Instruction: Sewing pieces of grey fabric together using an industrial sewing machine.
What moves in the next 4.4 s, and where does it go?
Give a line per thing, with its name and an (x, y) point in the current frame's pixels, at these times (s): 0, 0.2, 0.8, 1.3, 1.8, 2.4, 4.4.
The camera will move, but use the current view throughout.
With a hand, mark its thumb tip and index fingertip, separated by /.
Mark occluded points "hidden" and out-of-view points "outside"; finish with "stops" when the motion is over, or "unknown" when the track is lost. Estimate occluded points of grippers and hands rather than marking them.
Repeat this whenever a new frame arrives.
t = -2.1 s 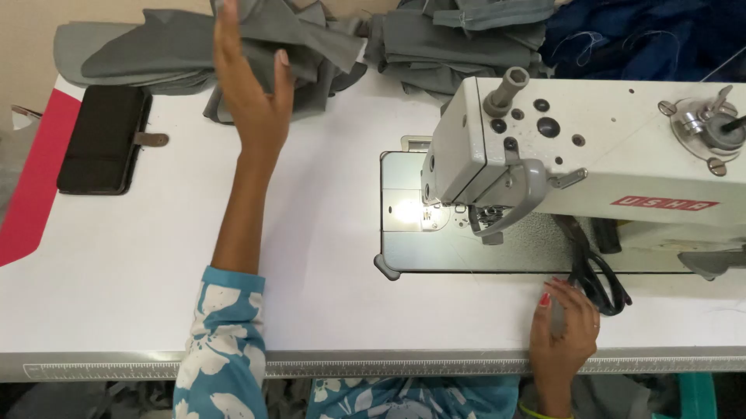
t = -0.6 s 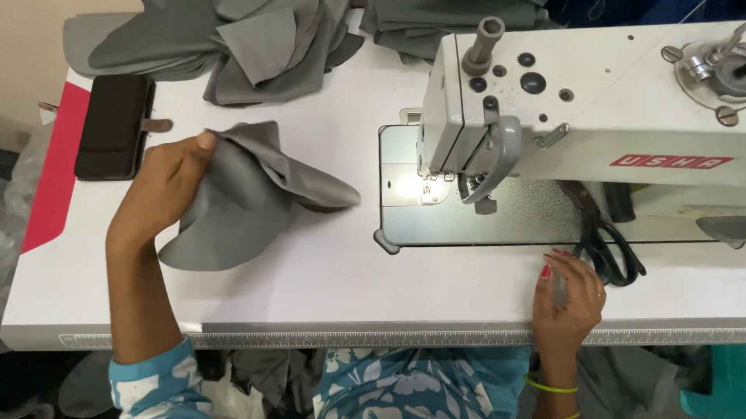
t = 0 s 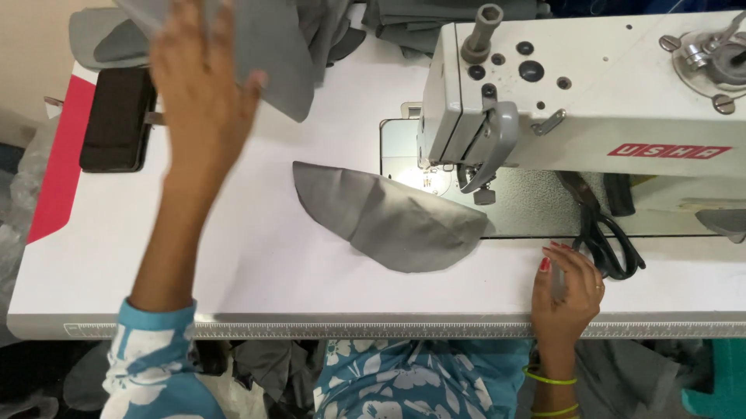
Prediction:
flat oval grey fabric piece: (387, 218) (388, 216) (383, 195) (324, 244) (328, 226) (341, 225) (333, 223)
folded half-oval grey fabric piece: (256, 52) (210, 113) stops
left hand: (259, 79)/(218, 15) (356, 253)/(363, 213) (343, 132)/(346, 118) (338, 321)/(328, 287) (324, 250)/(297, 210) (369, 238)/(343, 189) outside
right hand: (543, 264)/(547, 252) (542, 258)/(545, 247) (539, 261)/(543, 249) (539, 259)/(544, 248) (539, 260)/(545, 248) (443, 247)/(471, 201) (445, 255)/(452, 222)

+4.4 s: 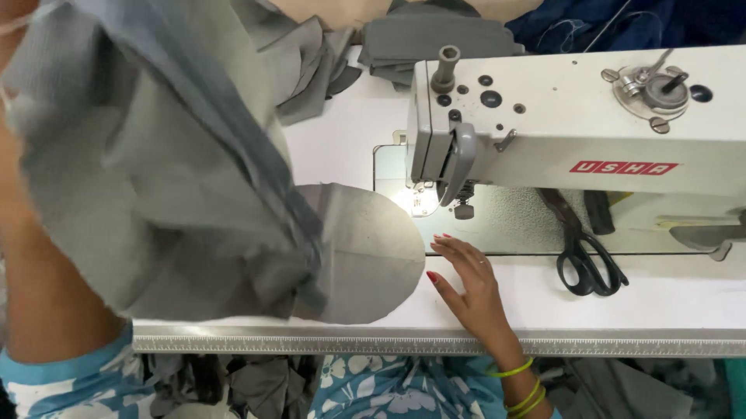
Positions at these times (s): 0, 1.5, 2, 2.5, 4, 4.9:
flat oval grey fabric piece: (344, 250) (344, 250) (344, 250) (324, 241) (357, 189) (357, 189)
stitched grey fabric piece with band: (163, 169) (514, 349) (515, 364) hidden (283, 317) (324, 278)
left hand: (87, 34)/(147, 51) (396, 233)/(408, 199) (443, 380)/(410, 377) (363, 284)/(338, 235) (342, 250)/(329, 232) (418, 244)/(412, 233)
right hand: (430, 276)/(437, 244) outside outside unknown

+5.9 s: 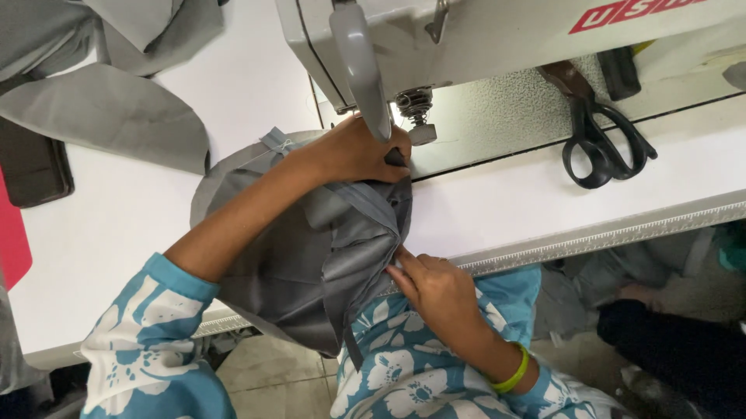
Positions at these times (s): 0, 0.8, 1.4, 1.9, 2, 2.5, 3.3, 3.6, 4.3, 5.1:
flat oval grey fabric piece: (301, 140) (301, 140) (364, 157) (350, 182) (348, 184) (345, 186) (338, 191) (339, 183) (340, 196) (313, 216)
stitched grey fabric piece with band: (309, 250) (295, 245) (286, 227) (287, 201) (285, 199) (290, 192) (282, 187) (286, 187) (270, 189) (287, 152)
left hand: (405, 179)/(401, 161) (405, 184)/(409, 170) (372, 208)/(384, 173) (372, 175)/(379, 142) (371, 169)/(376, 135) (372, 172)/(374, 142) (371, 165)/(369, 134) (373, 163)/(370, 133) (359, 202)/(340, 146) (205, 169)/(199, 136)
right hand: (391, 273)/(398, 250) (403, 248)/(411, 207) (406, 253)/(409, 216) (426, 257)/(418, 237) (426, 257)/(420, 238) (431, 255)/(423, 242) (431, 248)/(427, 239) (430, 248)/(428, 241) (438, 249)/(437, 240) (342, 268)/(363, 200)

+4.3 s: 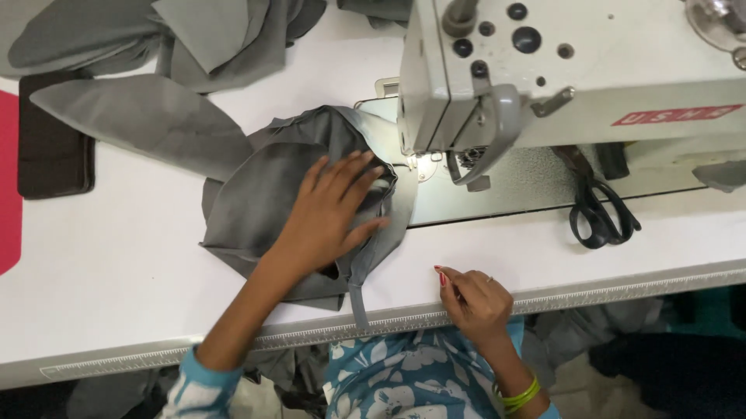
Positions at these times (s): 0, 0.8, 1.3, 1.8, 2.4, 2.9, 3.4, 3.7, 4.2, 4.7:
flat oval grey fabric piece: (396, 215) (348, 226) (405, 195) (411, 198) (412, 207) hidden hidden hidden hidden hidden
stitched grey fabric piece with band: (301, 204) (315, 171) (292, 177) (293, 182) (294, 182) (298, 179) (295, 178) (303, 176) (309, 171) (313, 166)
left hand: (383, 224)/(373, 172) (234, 178)/(237, 146) (389, 195)/(393, 174) (405, 215)/(413, 193) (407, 205)/(410, 190) (412, 201)/(415, 186) (403, 200)/(407, 184) (406, 213)/(410, 196) (417, 197)/(416, 191) (417, 201)/(413, 196)
right hand: (447, 276)/(447, 267) (357, 287)/(382, 223) (357, 286)/(378, 233) (359, 290)/(374, 242) (369, 276)/(382, 243) (380, 265)/(391, 237) (380, 269)/(389, 234) (382, 272)/(388, 242) (388, 266)/(395, 234) (389, 258)/(400, 223)

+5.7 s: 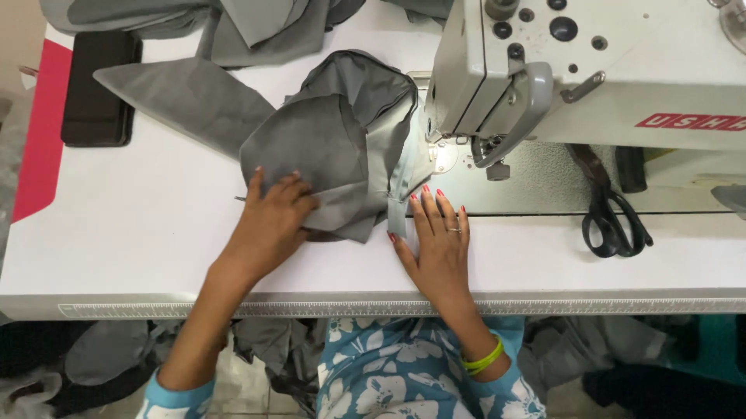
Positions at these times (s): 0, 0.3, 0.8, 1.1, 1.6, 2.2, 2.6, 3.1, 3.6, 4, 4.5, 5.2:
flat oval grey fabric piece: (414, 175) (407, 186) (415, 188) hidden hidden hidden hidden hidden hidden (344, 241) (338, 229) (161, 264)
stitched grey fabric piece with band: (332, 149) (337, 155) (326, 149) (323, 150) (320, 149) (325, 148) (321, 151) (334, 160) (332, 163) (339, 165) (317, 155) (297, 137)
left hand: (313, 233)/(315, 195) (279, 152)/(260, 142) (398, 193)/(402, 176) (400, 196)/(404, 186) (412, 196)/(412, 190) (412, 196)/(412, 190) (408, 187)/(407, 186) (422, 197)/(421, 194) (423, 191)/(422, 184) (296, 200)/(294, 173) (331, 241)/(313, 213) (218, 70)/(170, 17)
right hand: (396, 238)/(415, 200) (369, 251)/(389, 206) (354, 263)/(376, 226) (354, 265)/(372, 235) (359, 264)/(373, 240) (369, 257)/(382, 237) (362, 258)/(390, 215) (387, 258)/(404, 228) (397, 246)/(405, 223) (391, 232)/(396, 218) (373, 187)/(355, 179) (367, 207)/(349, 190)

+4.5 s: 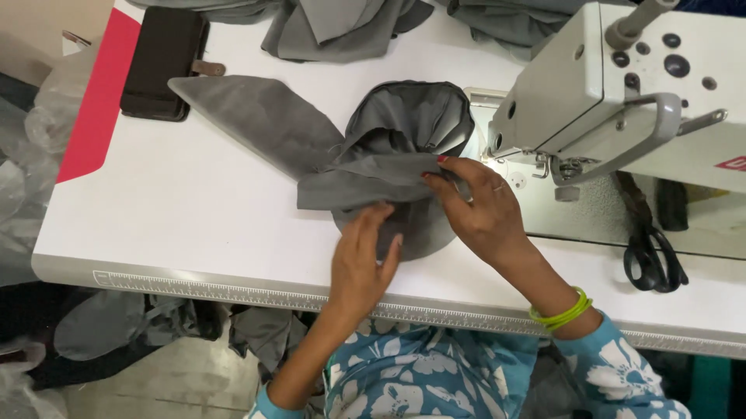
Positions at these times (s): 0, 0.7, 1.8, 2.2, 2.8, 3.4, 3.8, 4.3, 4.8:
flat oval grey fabric piece: (408, 227) (392, 242) (392, 242) (392, 242) (462, 208) (463, 209) (462, 212) (462, 207) (468, 212)
folded half-oval grey fabric piece: (259, 119) (259, 119) outside (343, 79) stops
stitched grey fabric piece with band: (394, 151) (400, 131) (396, 114) (391, 114) (405, 164) (404, 160) stops
left hand: (393, 238)/(382, 208) (346, 55)/outside outside (391, 153)/(370, 97) (346, 234)/(352, 225) (345, 233)/(348, 227) (371, 265)/(380, 247) (366, 263)/(384, 243) (394, 269)/(404, 248)
right hand: (445, 189)/(433, 179) (439, 207)/(429, 189) (437, 154)/(435, 132) (418, 172)/(421, 151) (409, 257)/(396, 246) (400, 263)/(389, 250) (401, 264)/(391, 251) (421, 259)/(411, 248) (423, 268)/(415, 254)

